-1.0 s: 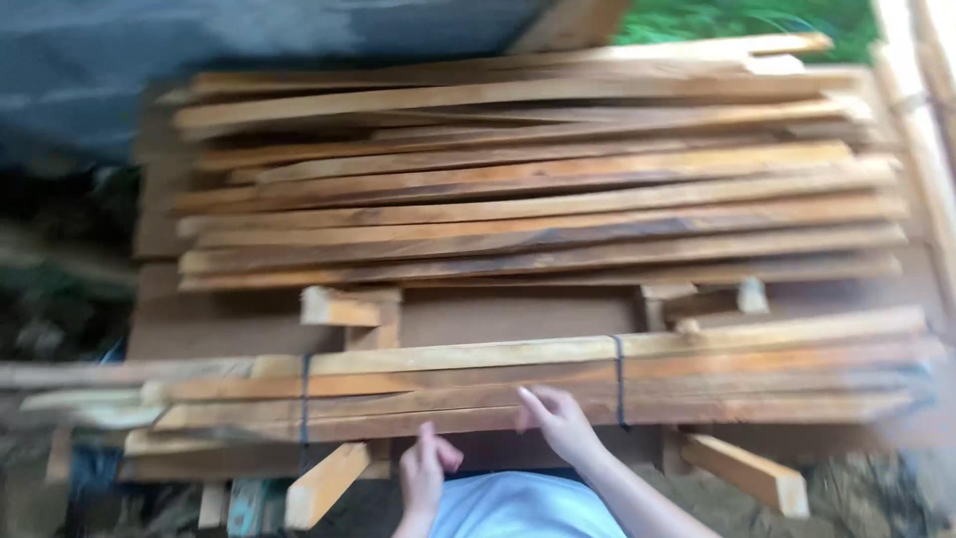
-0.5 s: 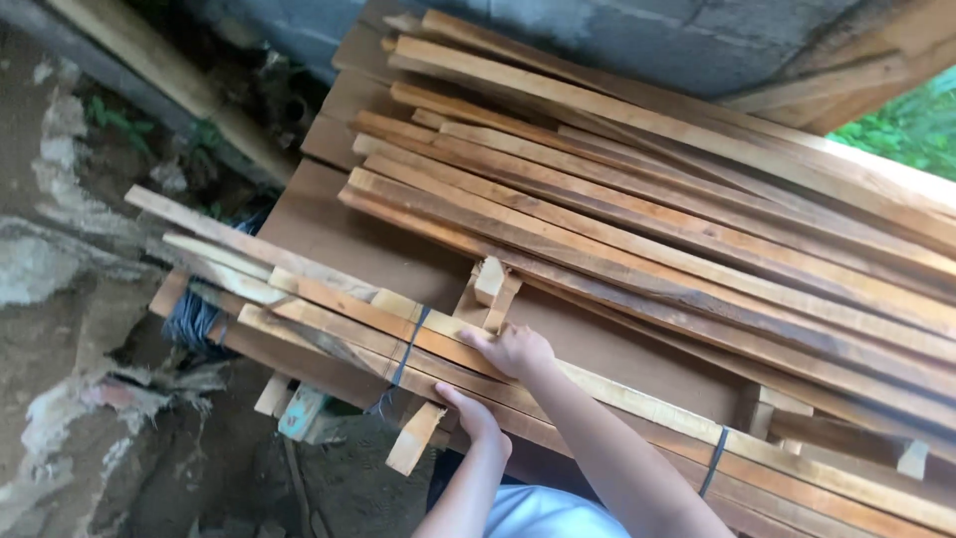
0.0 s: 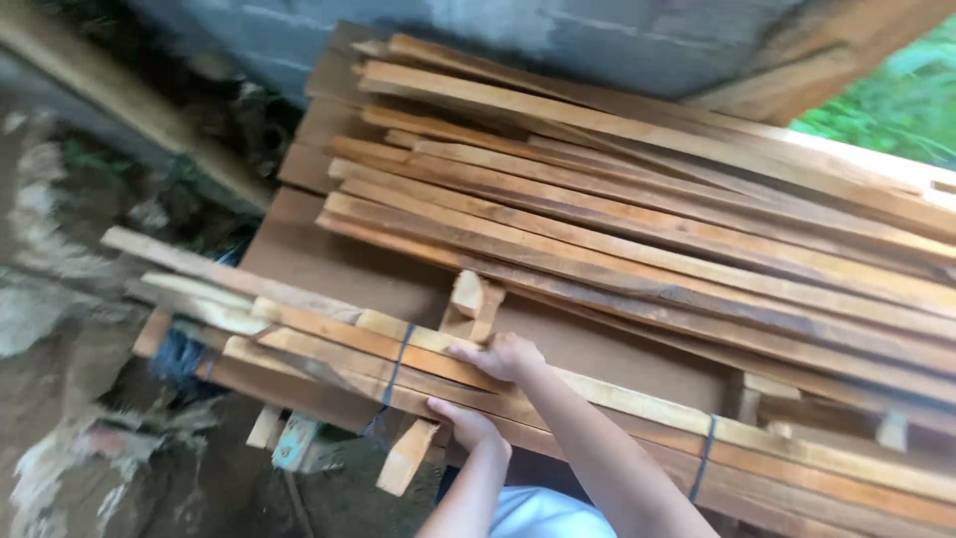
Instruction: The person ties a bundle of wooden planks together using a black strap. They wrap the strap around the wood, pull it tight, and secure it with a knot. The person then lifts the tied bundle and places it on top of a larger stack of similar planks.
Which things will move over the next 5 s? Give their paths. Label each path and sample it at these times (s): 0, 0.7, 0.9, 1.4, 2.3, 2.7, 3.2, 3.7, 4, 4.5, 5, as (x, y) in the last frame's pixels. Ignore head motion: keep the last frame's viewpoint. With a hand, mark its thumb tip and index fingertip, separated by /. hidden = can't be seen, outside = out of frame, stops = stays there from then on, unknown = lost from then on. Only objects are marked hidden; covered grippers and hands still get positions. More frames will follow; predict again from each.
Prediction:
strapped bundle of wooden planks: (530, 408) (553, 409) (563, 412) (574, 382) (600, 388) (598, 387) (612, 388) (610, 391) (597, 382) (574, 395) (563, 380)
left hand: (430, 402)/(445, 412) (465, 414)/(473, 413) (531, 441)/(550, 434) (546, 401)/(565, 388) (703, 460)/(715, 394) (678, 432)/(709, 398) (727, 426)/(709, 462) (703, 398)/(691, 422) (655, 400)/(647, 407) (426, 344)/(432, 348) (434, 333)/(442, 342)
right hand: (454, 353)/(488, 353) (624, 401)/(639, 387) (630, 415)/(640, 388) (639, 433)/(661, 379) (734, 468)/(747, 420) (725, 468)/(743, 421) (709, 418)/(720, 423) (704, 399)/(713, 431) (679, 391)/(680, 372) (446, 357)/(463, 316) (422, 339)/(453, 329)

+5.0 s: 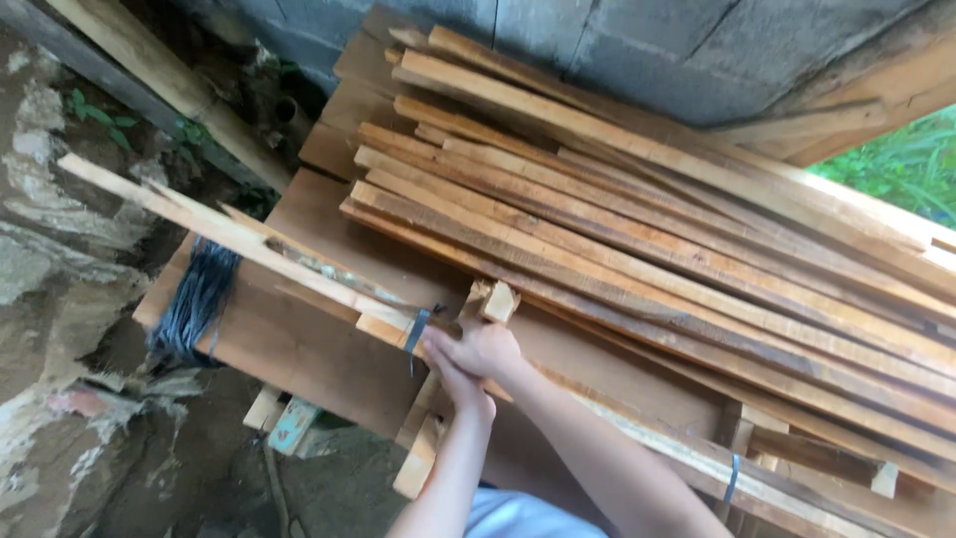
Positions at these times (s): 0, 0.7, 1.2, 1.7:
strapped bundle of wooden planks: (568, 399) (573, 413) (579, 439) (567, 426)
left hand: (445, 336)/(447, 346) (554, 402)/(565, 406) (545, 418)/(529, 426) (559, 418)/(550, 430)
right hand: (431, 341)/(459, 334) (608, 437)/(611, 401) (615, 456)/(610, 418) (596, 393)/(596, 412)

